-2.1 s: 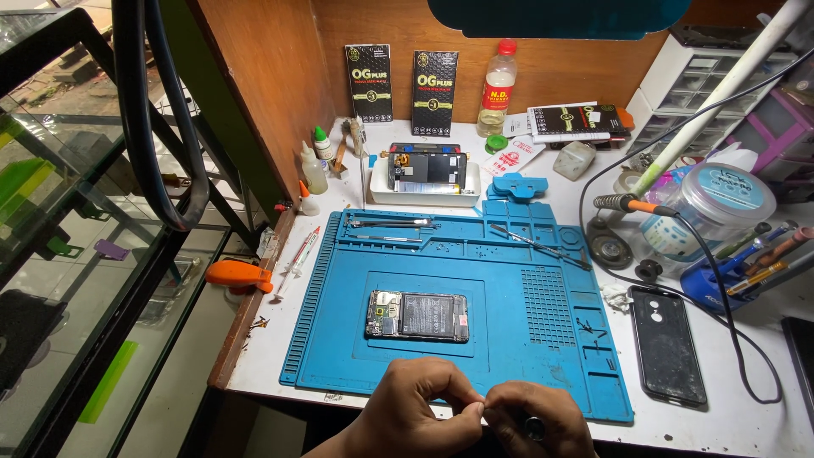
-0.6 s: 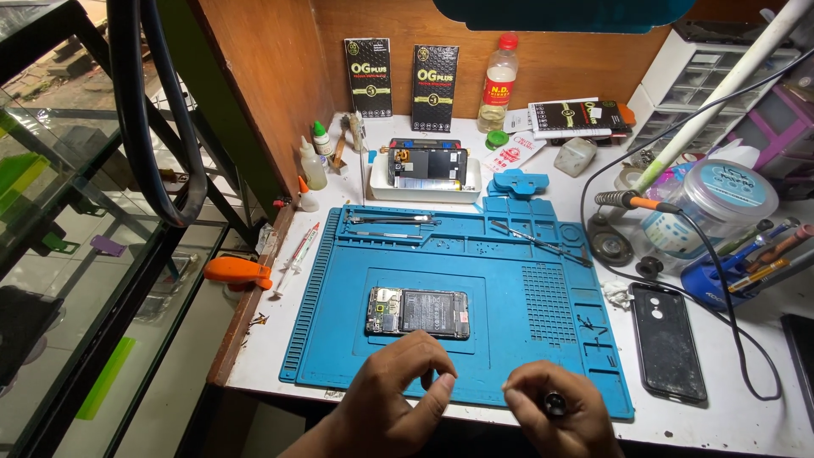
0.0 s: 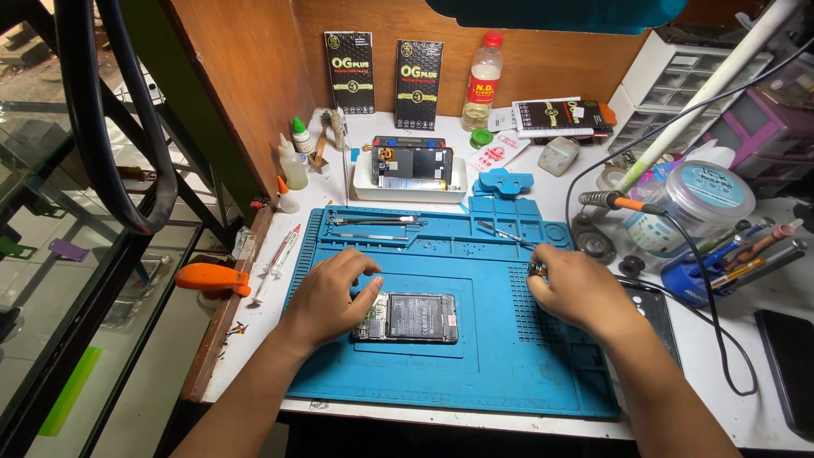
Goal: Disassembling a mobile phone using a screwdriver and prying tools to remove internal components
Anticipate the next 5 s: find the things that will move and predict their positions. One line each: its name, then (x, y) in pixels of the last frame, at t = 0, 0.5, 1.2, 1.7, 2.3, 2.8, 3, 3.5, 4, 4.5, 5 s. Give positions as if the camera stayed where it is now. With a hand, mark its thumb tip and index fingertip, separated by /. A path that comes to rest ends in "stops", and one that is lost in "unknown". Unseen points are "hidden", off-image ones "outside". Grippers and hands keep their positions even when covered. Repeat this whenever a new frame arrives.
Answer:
gold precision screwdriver: (538, 267) (527, 249) (485, 309) (474, 313) hidden hidden hidden hidden hidden hidden hidden
left hand: (379, 278)/(379, 271) (376, 281)/(379, 278) (396, 349)/(402, 289) stops
right hand: (537, 279)/(539, 266) (523, 262)/(517, 238) (468, 318)/(472, 312) (457, 325)/(461, 318) (450, 331)/(451, 310) (460, 333)/(448, 322) (458, 331)/(442, 314) (455, 331)/(447, 314) (454, 313)/(480, 304) (460, 314)/(471, 322) (453, 328)/(464, 333)

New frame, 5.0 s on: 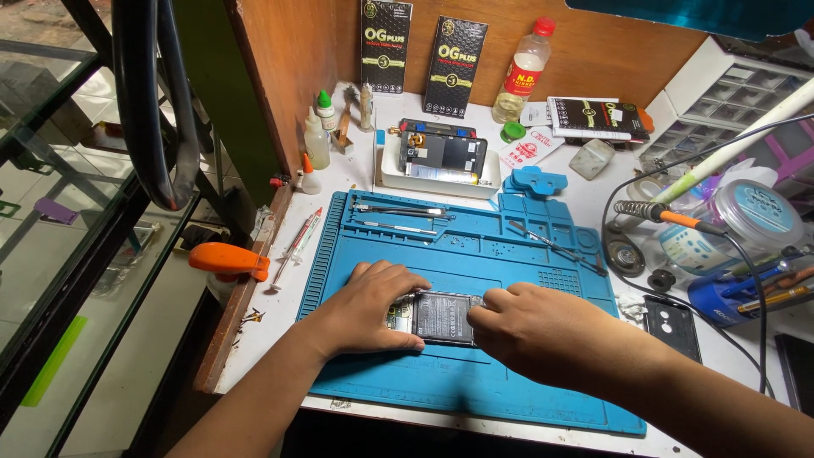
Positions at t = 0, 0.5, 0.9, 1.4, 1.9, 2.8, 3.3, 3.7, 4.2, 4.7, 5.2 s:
gold precision screwdriver: hidden hidden hidden hidden hidden hidden (492, 373) (483, 377) (544, 255) (551, 253) (542, 315)
right hand: (487, 337)/(496, 342) (488, 336)/(498, 339) (472, 346)/(493, 343) (482, 330)/(488, 333) (488, 336)/(498, 333) (488, 330)/(498, 336) (492, 356)/(480, 340) (487, 358)/(479, 340) (539, 259)/(532, 243) (538, 253)/(532, 238) (534, 321)/(534, 303)

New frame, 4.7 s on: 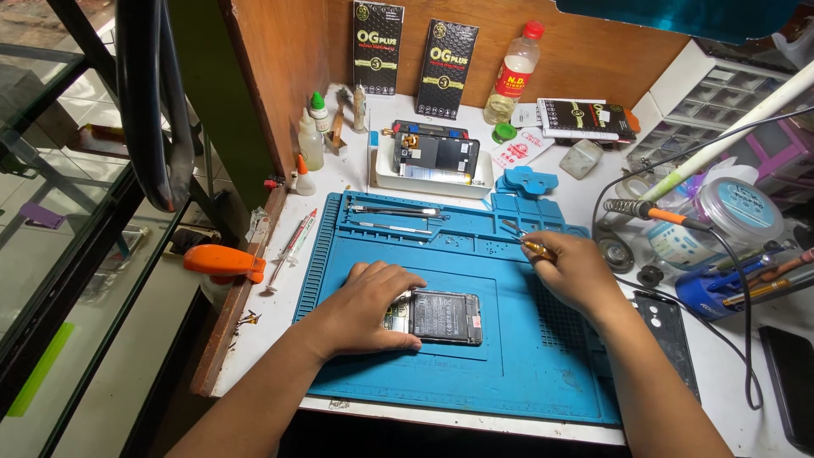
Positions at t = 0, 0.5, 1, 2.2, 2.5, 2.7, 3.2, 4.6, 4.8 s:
opened smartphone with exposed battery: (430, 317) (434, 319) (432, 319) (446, 309) (440, 309) (439, 306) (466, 261) (430, 252) (430, 251)
gold precision screwdriver: (544, 252) (537, 313) hidden hidden (583, 327) stops
left hand: (418, 352)/(421, 288) (415, 352)/(418, 297) (414, 352)/(416, 297) (457, 329)/(451, 305) (455, 303)/(444, 319) (458, 311)/(460, 319) (432, 249)/(462, 219) (407, 211)/(460, 228) (400, 212)/(460, 228)
right hand: (531, 252)/(526, 237) (528, 319)/(528, 301) (486, 323)/(477, 303) (489, 325)/(483, 312) (482, 337)/(482, 326) (486, 332)/(484, 322) (508, 306)/(515, 297) (473, 309)/(469, 298) (468, 307)/(464, 296)

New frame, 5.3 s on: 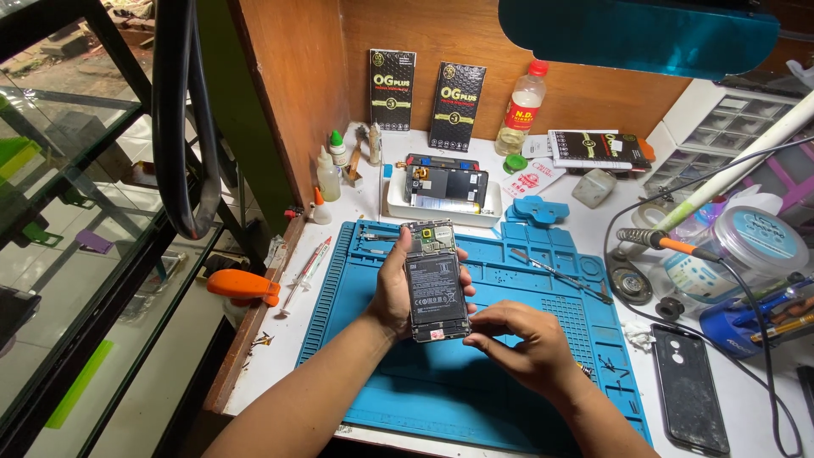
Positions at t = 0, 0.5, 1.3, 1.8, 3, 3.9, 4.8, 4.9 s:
opened smartphone with exposed battery: (435, 280) (439, 287) (443, 291) stops
left hand: (403, 229)/(464, 257) (453, 254)/(453, 269) (460, 259)/(449, 265) (464, 261)/(451, 266) (434, 256)/(470, 260) (441, 267)/(477, 263) stops
right hand: (465, 343)/(467, 326) (465, 337)/(457, 316) (459, 351)/(462, 354) (457, 354)/(455, 351) (450, 354)/(458, 340) (450, 354)/(457, 340) (454, 355)/(456, 350) (452, 354)/(456, 349)

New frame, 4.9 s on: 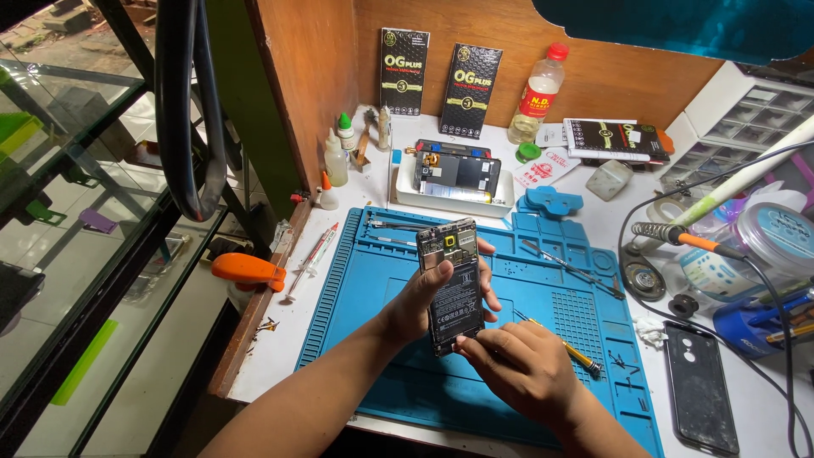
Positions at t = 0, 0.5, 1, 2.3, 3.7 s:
opened smartphone with exposed battery: (452, 286) (453, 283) (459, 284) (460, 282) (489, 298)
left hand: (451, 265)/(491, 254) (450, 250)/(481, 250) (463, 252)/(490, 254) (457, 254)/(491, 250) (482, 286)/(517, 304)
right hand: (459, 348)/(464, 342) (462, 342)/(464, 334) (466, 342)/(464, 338) (492, 337)/(513, 330) (515, 331)/(535, 336)

